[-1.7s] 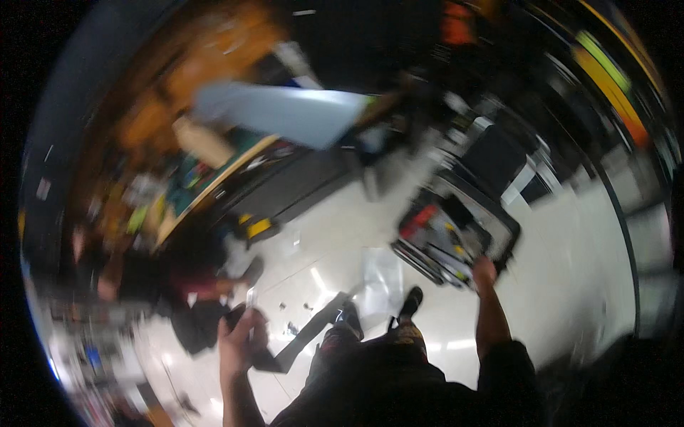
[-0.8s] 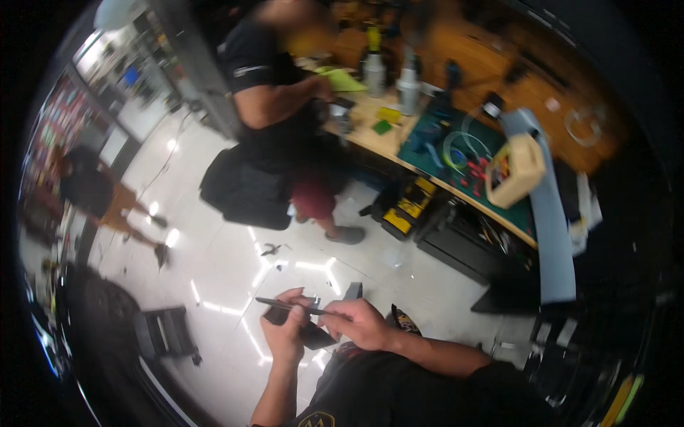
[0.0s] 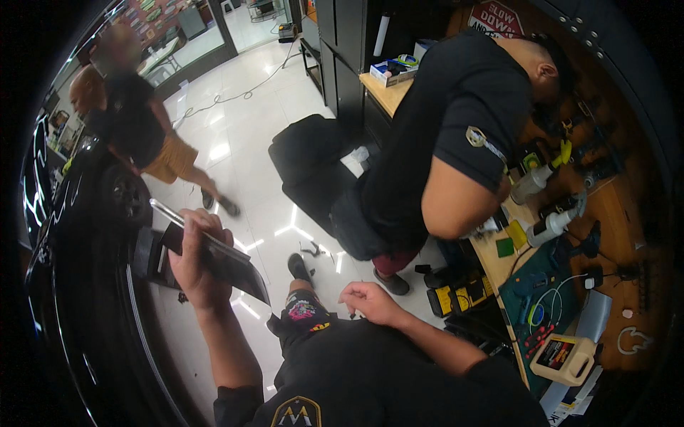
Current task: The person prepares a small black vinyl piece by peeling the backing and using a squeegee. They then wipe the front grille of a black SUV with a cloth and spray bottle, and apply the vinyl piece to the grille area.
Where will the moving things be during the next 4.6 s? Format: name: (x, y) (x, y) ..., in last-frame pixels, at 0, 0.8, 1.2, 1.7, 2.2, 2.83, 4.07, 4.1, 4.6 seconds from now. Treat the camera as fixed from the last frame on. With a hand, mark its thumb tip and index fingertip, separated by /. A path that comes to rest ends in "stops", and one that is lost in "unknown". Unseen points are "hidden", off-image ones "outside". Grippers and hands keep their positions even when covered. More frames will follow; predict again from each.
silver utility knife: (198, 230) (236, 53) (227, 25) (275, 28) (321, 37) (305, 84) (418, 400) (427, 403) outside
black vinyl strip: (230, 269) (236, 75) (237, 60) (320, 58) (332, 59) (278, 80) (423, 381) (427, 389) outside
spray bottle of yellow liquid: hidden (432, 84) (432, 84) (423, 73) (424, 72) (424, 72) hidden hidden hidden
left hand: (186, 219)/(203, 229) (234, 52)/(233, 61) (227, 25)/(232, 25) (296, 13)/(294, 20) (319, 37)/(313, 40) (298, 81)/(291, 82) (413, 394)/(402, 384) (422, 400)/(410, 390) outside
right hand: (344, 299)/(341, 303) (355, 106)/(354, 107) (418, 92)/(442, 107) (410, 83)/(433, 85) (392, 100)/(403, 102) (312, 178)/(315, 183) (289, 369)/(287, 367) (296, 376)/(293, 374) (316, 415)/(314, 413)

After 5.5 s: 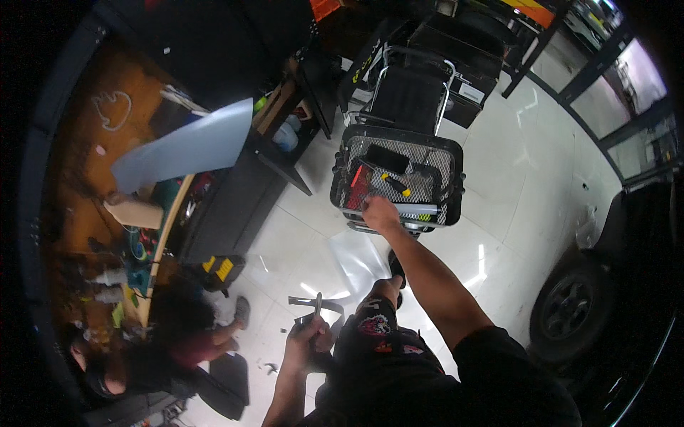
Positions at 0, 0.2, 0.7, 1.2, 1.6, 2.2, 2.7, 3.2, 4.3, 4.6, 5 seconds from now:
silver utility knife: (317, 310) (343, 287) (354, 296) (407, 301) (441, 297) (418, 295) (408, 314) (406, 327) (394, 310) (397, 303) (394, 305)
black vinyl strip: (324, 320) (332, 295) (331, 278) (413, 326) (461, 331) (434, 315) (426, 330) (428, 349) (413, 328) (415, 318) (413, 319)
red blade case: (358, 179) (358, 179) (358, 179) (397, 188) (447, 280) (452, 286) (435, 314) (425, 332) (410, 306) (415, 298) (414, 304)
left hand: (315, 317)/(319, 331) (342, 296)/(348, 309) (363, 303)/(376, 309) (416, 297)/(426, 286) (439, 296)/(443, 282) (431, 291)/(424, 278) (421, 307)/(423, 299) (421, 321)/(420, 312) (410, 305)/(412, 299) stops
right hand: (365, 205)/(369, 207) (362, 182)/(371, 185) (361, 177)/(369, 177) (393, 191)/(394, 190) (427, 274)/(426, 269) (429, 256)/(420, 249) (419, 278)/(414, 271) (394, 284)/(394, 279) (388, 258)/(387, 255) (391, 249)/(393, 247) (395, 261)/(397, 256)

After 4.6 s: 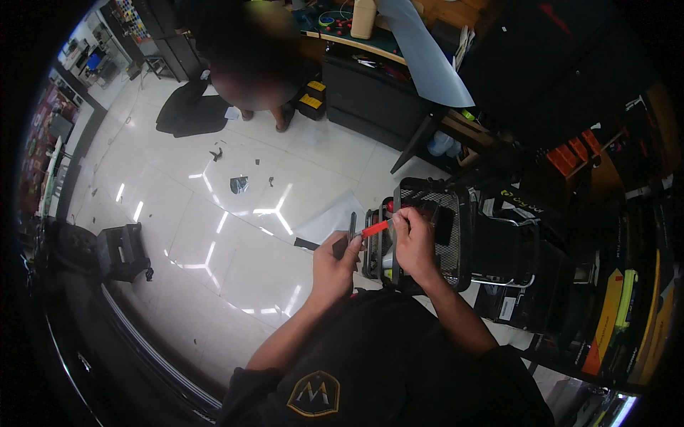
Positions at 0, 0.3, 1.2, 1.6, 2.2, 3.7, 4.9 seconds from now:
silver utility knife: (352, 227) (348, 227) (338, 225) (340, 223) (326, 239) (370, 244) (401, 267)
black vinyl strip: (338, 248) (335, 247) (326, 248) (327, 246) (294, 246) (357, 256) (394, 260)
red blade case: (375, 228) (370, 229) (363, 228) (365, 226) (358, 225) (393, 241) (441, 261)
left hand: (360, 238)/(360, 247) (355, 237)/(356, 248) (346, 236)/(350, 244) (347, 237)/(351, 239) (343, 234)/(347, 238) (378, 248)/(384, 258) (420, 263)/(423, 271)
right hand: (397, 215)/(397, 218) (388, 220)/(390, 223) (380, 218)/(381, 220) (388, 214)/(385, 218) (398, 207)/(393, 211) (439, 231)/(427, 226) (454, 250)/(448, 253)

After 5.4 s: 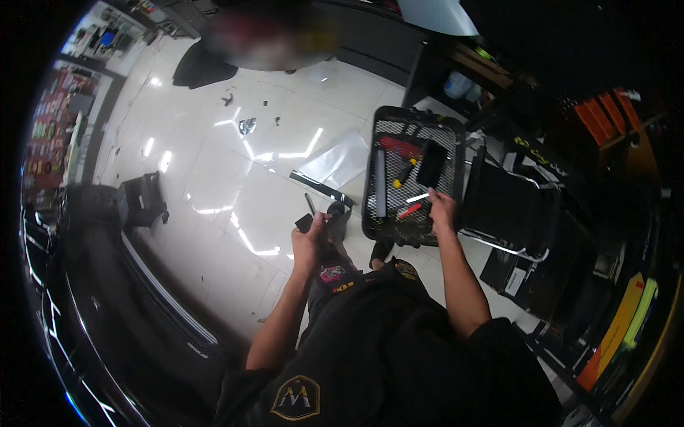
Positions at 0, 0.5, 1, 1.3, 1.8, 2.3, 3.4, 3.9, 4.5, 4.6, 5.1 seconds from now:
silver utility knife: (312, 208) (223, 194) (109, 172) (97, 160) (87, 131) (78, 120) (74, 112) (67, 116) (69, 115) (69, 116) (64, 130)
black vinyl strip: (331, 208) (264, 232) (112, 179) (99, 163) (88, 133) (81, 122) (78, 106) (73, 108) (73, 107) (72, 108) (67, 121)
snap-off knife blade: (418, 197) (258, 169) (114, 161) (100, 149) (89, 122) (80, 108) (76, 107) (69, 113) (70, 112) (70, 113) (64, 127)
left hand: (321, 213)/(328, 218) (230, 190)/(242, 187) (113, 168)/(115, 163) (99, 152)/(101, 152) (88, 124)/(90, 125) (77, 115)/(81, 112) (76, 107)/(76, 107) (68, 113)/(70, 112) (70, 112)/(70, 112) (69, 113)/(70, 113) (64, 127)/(65, 127)
right hand: (428, 190)/(427, 194) (278, 153)/(272, 160) (115, 153)/(117, 154) (100, 136)/(102, 143) (89, 115)/(90, 117) (81, 108)/(82, 107) (82, 97)/(84, 98) (82, 100)/(83, 102) (81, 106)/(81, 108) (80, 107)/(80, 109) (73, 120)/(73, 122)

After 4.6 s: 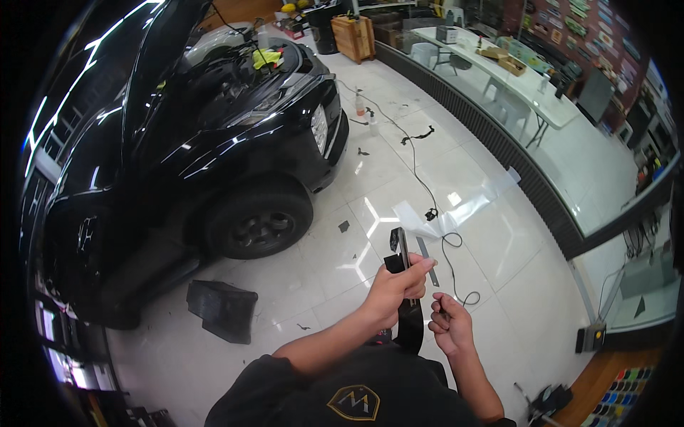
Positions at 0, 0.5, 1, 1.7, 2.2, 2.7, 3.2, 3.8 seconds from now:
silver utility knife: (404, 255) (396, 158) (367, 161) (393, 190) (402, 226) (402, 223) (383, 240) (383, 245)
black vinyl strip: (409, 318) (423, 203) (415, 175) (443, 190) (454, 221) (451, 219) (425, 229) (427, 235)
snap-off knife blade: (427, 260) (417, 158) (381, 152) (404, 175) (414, 204) (405, 194) (413, 187) (409, 192)
left hand: (427, 261)/(424, 268) (417, 159)/(419, 164) (382, 152)/(385, 154) (402, 172)/(404, 176) (412, 203)/(412, 209) (407, 205)/(407, 209) (370, 240)/(375, 226) (372, 243)/(376, 240)
right hand: (447, 296)/(437, 296) (452, 204)/(444, 205) (418, 167)/(415, 169) (430, 171)/(417, 173) (441, 199)/(429, 199) (424, 186)/(422, 191) (430, 187)/(431, 190) (424, 186)/(423, 184)

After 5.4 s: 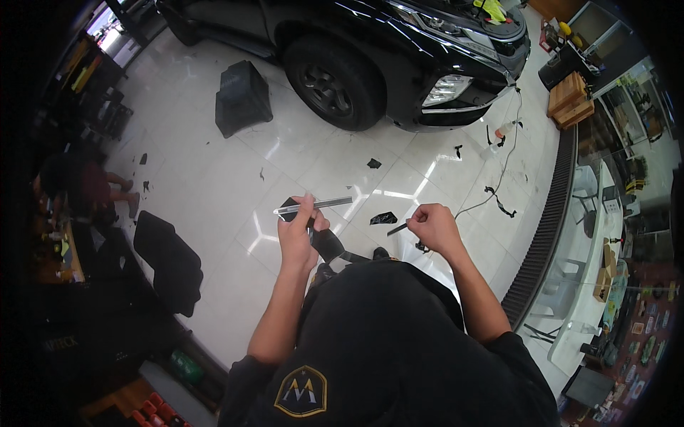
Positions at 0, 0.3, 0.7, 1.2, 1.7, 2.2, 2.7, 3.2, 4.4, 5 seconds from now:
silver utility knife: (314, 206) (315, 214) (319, 222) (319, 229) (341, 236) (341, 239) (334, 238) (308, 241) (240, 266) (246, 268)
black vinyl strip: (328, 244) (327, 251) (324, 256) (324, 262) (335, 265) (335, 270) (338, 268) (320, 273) (258, 294) (267, 296)
snap-off knife blade: (398, 228) (408, 226) (383, 231) (376, 237) (369, 241) (365, 245) hidden hidden hidden hidden
left hand: (307, 196)/(307, 204) (308, 205)/(308, 212) (309, 209)/(313, 219) (317, 218)/(317, 226) (340, 223)/(340, 234) (343, 227)/(342, 238) (343, 231)/(339, 240) (317, 238)/(328, 241) (230, 258)/(249, 260) (241, 261)/(259, 261)
right hand: (412, 222)/(416, 222) (423, 231)/(424, 234) (410, 237)/(407, 239) (403, 243)/(402, 244) (398, 243)/(392, 246) (390, 243)/(386, 248) (371, 239)/(370, 242) (336, 242)/(342, 249) (299, 268)/(296, 252) (299, 270)/(290, 256)

